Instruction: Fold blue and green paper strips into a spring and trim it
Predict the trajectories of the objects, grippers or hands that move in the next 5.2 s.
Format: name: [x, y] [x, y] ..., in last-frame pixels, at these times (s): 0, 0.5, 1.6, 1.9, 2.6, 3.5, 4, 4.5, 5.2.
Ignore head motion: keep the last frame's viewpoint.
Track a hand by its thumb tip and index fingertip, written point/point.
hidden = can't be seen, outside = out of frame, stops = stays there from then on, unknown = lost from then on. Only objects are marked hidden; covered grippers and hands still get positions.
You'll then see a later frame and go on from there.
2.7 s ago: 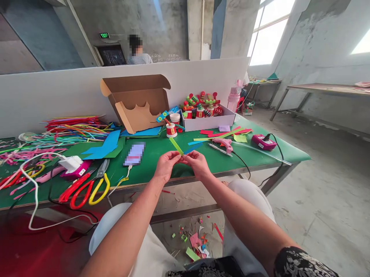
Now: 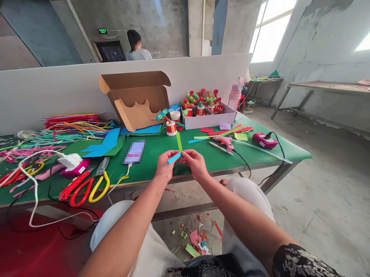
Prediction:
blue and green folded paper strips: [180, 153] [181, 153] [181, 154] [181, 153] [181, 152] [172, 150] [179, 154] stops
left hand: [184, 154]/[180, 153] [185, 154]/[181, 155] [182, 153]/[179, 155] [179, 150]/[175, 153] [183, 152]/[180, 155] [176, 149]/[171, 153] [181, 154]/[178, 155] stops

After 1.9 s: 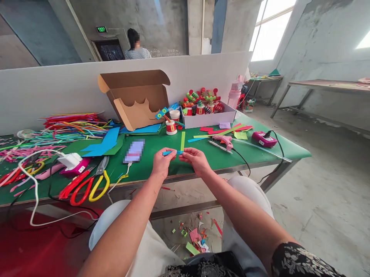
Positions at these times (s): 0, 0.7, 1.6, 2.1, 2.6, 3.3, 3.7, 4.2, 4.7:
blue and green folded paper strips: [180, 152] [181, 151] [171, 149] [179, 153] [180, 153] [179, 155] [179, 155] [182, 152] [181, 155]
left hand: [178, 149]/[174, 151] [183, 151]/[179, 154] [175, 148]/[171, 152] [181, 153]/[178, 154] [182, 153]/[178, 155] [182, 153]/[179, 155] [183, 154]/[180, 156] [185, 153]/[182, 154] [182, 153]/[178, 158]
right hand: [181, 152]/[184, 150] [181, 153]/[184, 152] [184, 149]/[185, 151] [181, 153]/[183, 156] [181, 154]/[182, 153] [180, 153]/[181, 154] [179, 154]/[179, 155] [181, 151]/[181, 153] [179, 154]/[181, 157]

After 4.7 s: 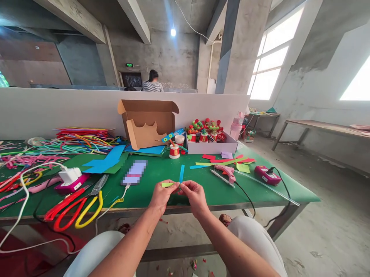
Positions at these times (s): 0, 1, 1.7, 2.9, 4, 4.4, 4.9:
blue and green folded paper strips: [180, 183] [178, 182] [179, 181] [177, 182] [177, 182] [177, 182] [174, 179]
left hand: [183, 182]/[177, 187] [180, 181]/[177, 183] [180, 182]/[177, 182] [181, 182]/[177, 182] [179, 181]/[175, 183] [179, 181]/[175, 184] [175, 178]/[171, 180]
right hand: [179, 183]/[180, 186] [178, 183]/[180, 185] [178, 181]/[180, 182] [179, 181]/[179, 182] [176, 183]/[179, 186] [176, 184]/[179, 186] [174, 186]/[177, 178]

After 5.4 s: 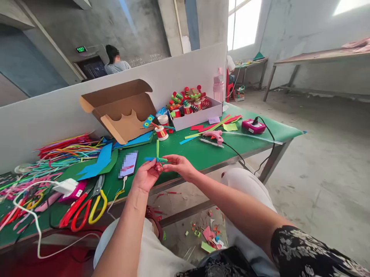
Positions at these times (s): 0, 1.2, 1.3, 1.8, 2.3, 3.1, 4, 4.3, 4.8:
blue and green folded paper strips: [159, 160] [160, 163] [160, 165] [160, 168] [189, 137] [194, 137] [192, 138] [186, 146] [169, 165]
left hand: [158, 160]/[154, 162] [158, 161]/[156, 160] [157, 163]/[156, 161] [159, 165]/[160, 163] [157, 159]/[158, 157] [161, 160]/[163, 159] [163, 160]/[165, 161] [163, 158]/[166, 160] [166, 159]/[170, 158]
right hand: [162, 167]/[162, 158] [172, 151]/[164, 161] [171, 154]/[163, 164] [163, 169]/[162, 172] [196, 133]/[191, 137] [195, 139]/[194, 135] [194, 138]/[190, 135] [188, 145]/[185, 142] [172, 162]/[170, 162]

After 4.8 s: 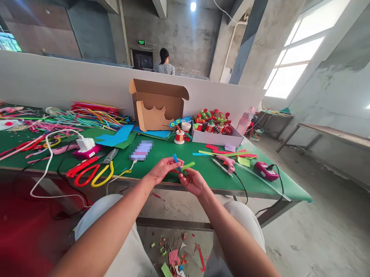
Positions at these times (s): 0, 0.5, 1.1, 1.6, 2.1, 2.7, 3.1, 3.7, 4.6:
blue and green folded paper strips: [180, 168] [175, 159] [180, 163] stops
left hand: [183, 163]/[184, 163] [174, 154]/[173, 156] [182, 159]/[179, 162] [181, 161]/[181, 162] [178, 157]/[177, 160] [182, 161]/[181, 163] [183, 160]/[181, 163] [186, 164]/[183, 165] [185, 164]/[181, 164]

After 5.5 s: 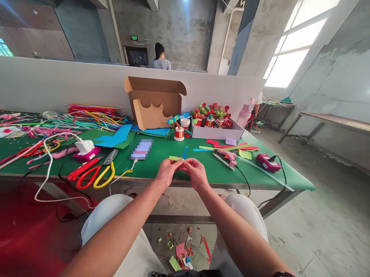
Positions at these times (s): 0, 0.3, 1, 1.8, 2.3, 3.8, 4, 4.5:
left hand: [186, 160]/[185, 161] [187, 159]/[184, 162] [185, 160]/[182, 161] [185, 161]/[182, 161] [184, 161]/[181, 161] [175, 158]/[171, 159] [176, 157]/[171, 159] [183, 158]/[177, 161]

